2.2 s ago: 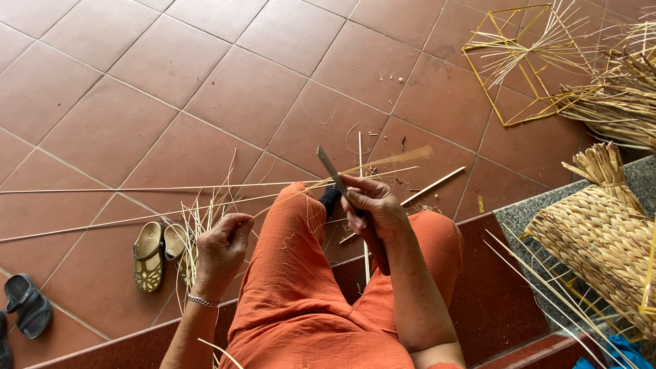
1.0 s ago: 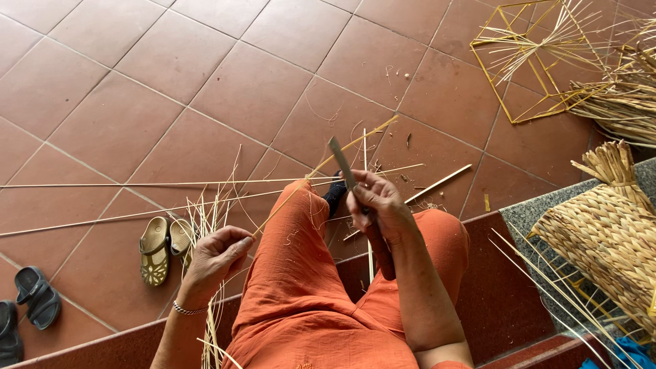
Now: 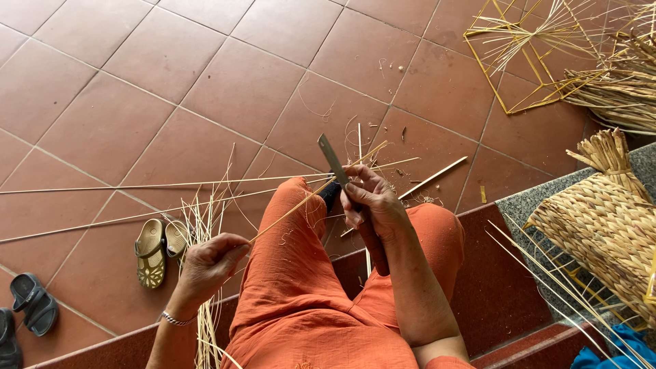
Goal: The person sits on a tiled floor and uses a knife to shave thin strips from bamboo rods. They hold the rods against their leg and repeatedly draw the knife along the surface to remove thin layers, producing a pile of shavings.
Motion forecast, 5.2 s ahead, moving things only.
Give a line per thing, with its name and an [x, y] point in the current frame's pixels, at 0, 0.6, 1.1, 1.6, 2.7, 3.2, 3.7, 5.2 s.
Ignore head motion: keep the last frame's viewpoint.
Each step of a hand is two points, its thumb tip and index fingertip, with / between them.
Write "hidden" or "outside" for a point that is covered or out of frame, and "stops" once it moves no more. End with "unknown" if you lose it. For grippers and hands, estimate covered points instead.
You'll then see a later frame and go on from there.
knife with wooden handle: [355, 203] [374, 194] [328, 219] [331, 195] [387, 207] [309, 244] [340, 214] [422, 177]
thin bamboo strip: [313, 195] [281, 171] [308, 187] [309, 191] [379, 155] [323, 181] [328, 185] [249, 178]
left hand: [245, 251]/[249, 246] [225, 241]/[230, 240] [253, 238]/[252, 231] [261, 238]/[263, 233] [246, 245]/[252, 241] [271, 233]/[280, 234] [239, 261]/[249, 263] [211, 245]/[216, 245]
right hand: [351, 184]/[344, 173] [372, 173]/[364, 160] [319, 213]/[311, 177] [323, 187]/[319, 169] [389, 161]/[380, 145] [294, 226]/[285, 220] [333, 193]/[327, 188] [435, 152]/[431, 144]

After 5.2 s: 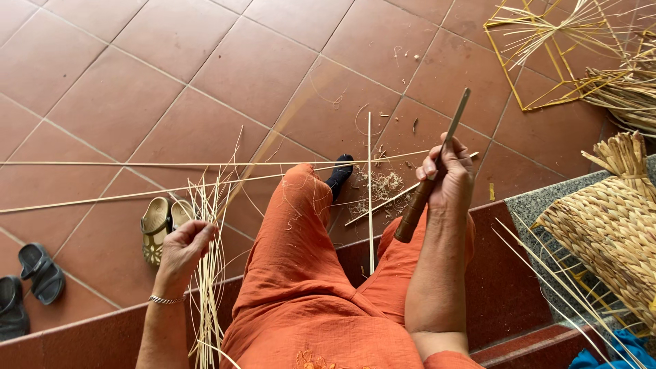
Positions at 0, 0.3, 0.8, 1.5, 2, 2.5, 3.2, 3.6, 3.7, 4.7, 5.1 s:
knife with wooden handle: [433, 167] [354, 199] [337, 209] [317, 229] [330, 216] [325, 220] [334, 215] [302, 241] [300, 244] [295, 244] [317, 223]
thin bamboo strip: [256, 159] [260, 162] [326, 169] [290, 192] [321, 171] [324, 176] [318, 171] [296, 174] [300, 171] [319, 175] [323, 164]
left hand: [216, 224]/[220, 224] [242, 220]/[250, 218] [259, 227]/[270, 227] [277, 222]/[282, 214] [275, 233]/[282, 226] [275, 233]/[280, 229] [274, 228]/[277, 229] [267, 229]/[279, 228] [268, 230]/[279, 231] [254, 250]/[261, 257] [250, 259]/[256, 269]
right hand: [448, 142]/[444, 134] [350, 175]/[344, 158] [327, 190]/[317, 176] [304, 214]/[302, 196] [317, 200]/[309, 186] [316, 202]/[309, 198] [324, 199]/[315, 180] [289, 229]/[279, 215] [287, 232]/[278, 222] [283, 236]/[279, 229] [305, 205]/[300, 201]

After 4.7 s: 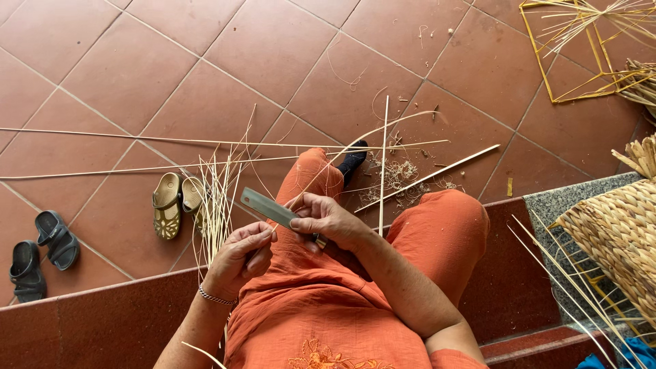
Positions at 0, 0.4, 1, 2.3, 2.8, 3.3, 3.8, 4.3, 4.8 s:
knife with wooden handle: [305, 229] [329, 209] [325, 207] [329, 205] [360, 184] [406, 169] [406, 170] [408, 171] [377, 188]
thin bamboo strip: [333, 159] [338, 148] [402, 103] [348, 149] [308, 183] [191, 217] hidden hidden hidden
thin bamboo strip: [205, 353] [205, 353] [205, 353] [205, 353] [205, 353] [205, 353] [205, 353] [278, 202] [303, 148]
left hand: [263, 231]/[270, 239] [259, 240]/[264, 250] [277, 233]/[281, 225] [282, 218]/[282, 206] [243, 231]/[244, 229] [178, 237]/[183, 230] [169, 222]/[191, 212] outside/[257, 359] [281, 199]/[293, 199]
right hand: [294, 220]/[289, 212] [318, 189]/[313, 185] [314, 189]/[315, 185] [317, 185]/[319, 181] [355, 159]/[354, 156] [408, 145]/[405, 139] [408, 145]/[403, 139] [414, 144]/[407, 134] [373, 164]/[366, 149]

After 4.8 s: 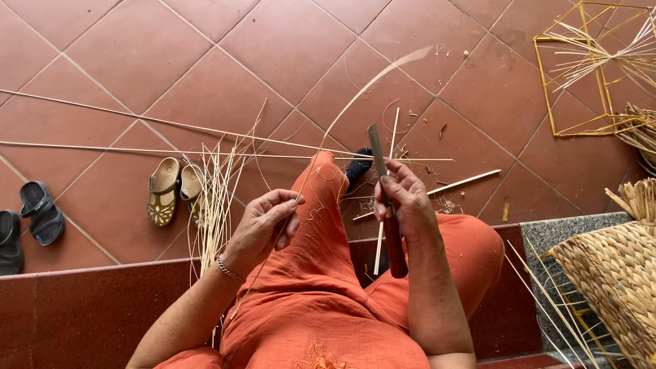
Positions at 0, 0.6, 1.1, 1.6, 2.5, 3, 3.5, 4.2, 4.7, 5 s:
knife with wooden handle: [386, 201] [334, 236] [359, 218] [365, 209] [354, 209] [363, 201] [348, 208] [328, 225] [356, 221] [360, 210]
thin bamboo strip: [318, 152] [353, 175] [370, 163] [375, 164] [367, 164] [363, 166] [343, 158] [317, 162] [258, 159] [275, 172]
left hand: [289, 201]/[301, 202] [307, 217]/[313, 214] [296, 233]/[298, 230] [272, 234]/[275, 229] [280, 229]/[283, 225] [264, 230]/[267, 226] [292, 211]/[295, 206] [289, 205]/[293, 204] [255, 176]/[259, 177] [262, 185]/[269, 183]
right hand: [385, 177]/[379, 160] [322, 224]/[315, 210] [355, 200]/[350, 192] [361, 192]/[361, 183] [348, 190]/[350, 185] [360, 183]/[363, 177] [341, 195]/[345, 180] [320, 219]/[308, 193] [354, 208]/[340, 185] [354, 190]/[361, 159]

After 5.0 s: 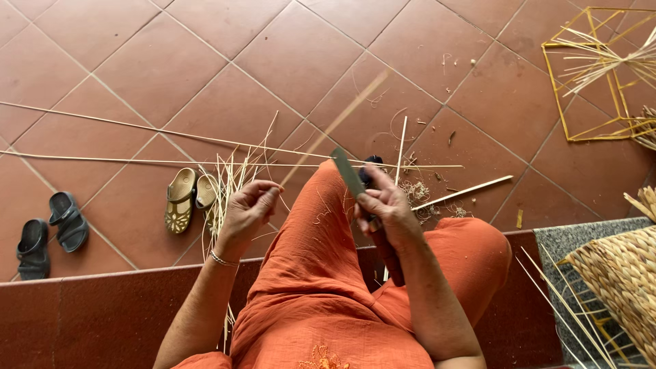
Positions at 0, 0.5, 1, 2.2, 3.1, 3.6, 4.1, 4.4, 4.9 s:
knife with wooden handle: [369, 215] [340, 231] [348, 226] [414, 189] [349, 222] [345, 220] [365, 210] [376, 204] [389, 198]
thin bamboo strip: [287, 179] [352, 179] [351, 188] [323, 200] [345, 176] [334, 200] [327, 206] [316, 210] [310, 210]
left hand: [274, 191]/[281, 189] [314, 214]/[317, 209] [305, 226]/[308, 223] [250, 240]/[256, 233] [308, 210]/[313, 212] [311, 220]/[315, 216] [296, 231]/[301, 226] [281, 235]/[287, 229] [260, 241]/[266, 232]
right hand: [363, 195]/[370, 165] [330, 216]/[324, 203] [340, 207]/[338, 198] [418, 167]/[417, 164] [343, 207]/[335, 188] [336, 212]/[334, 201] [360, 195]/[360, 186] [372, 187]/[373, 178] [388, 180]/[389, 172]

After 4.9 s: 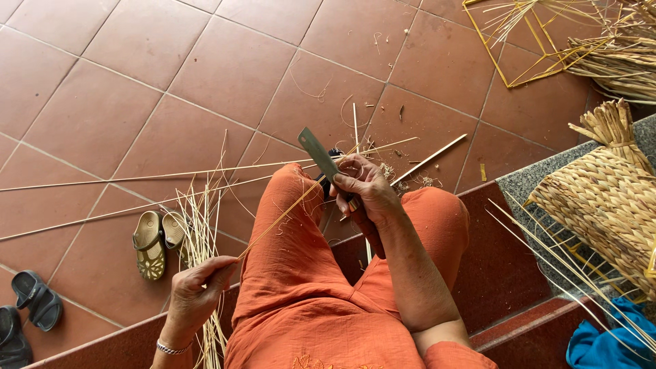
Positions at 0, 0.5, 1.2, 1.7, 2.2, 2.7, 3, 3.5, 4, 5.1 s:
knife with wooden handle: [344, 193] [372, 174] [331, 204] [325, 207] [341, 195] [304, 229] [307, 223] [318, 213] [329, 203] [311, 210]
thin bamboo strip: [272, 227] [227, 199] [181, 197] [309, 170] [338, 150] [331, 149] [350, 128] [357, 129] [342, 154] [282, 211]
left hand: [232, 271]/[235, 259] [187, 259]/[189, 252] [162, 210]/[161, 210] [260, 208]/[275, 203] [252, 225]/[256, 218] [276, 225]/[283, 218] [274, 230]/[281, 227] [261, 247]/[268, 241] [236, 264]/[241, 253] [262, 244]/[267, 234]
right hand: [338, 176]/[338, 168] [368, 151]/[366, 146] [322, 189]/[307, 174] [317, 187]/[308, 169] [333, 176]/[326, 156] [292, 219]/[285, 210] [297, 214]/[294, 209] [308, 199]/[308, 193] [318, 188]/[320, 182] [301, 201]/[303, 197]

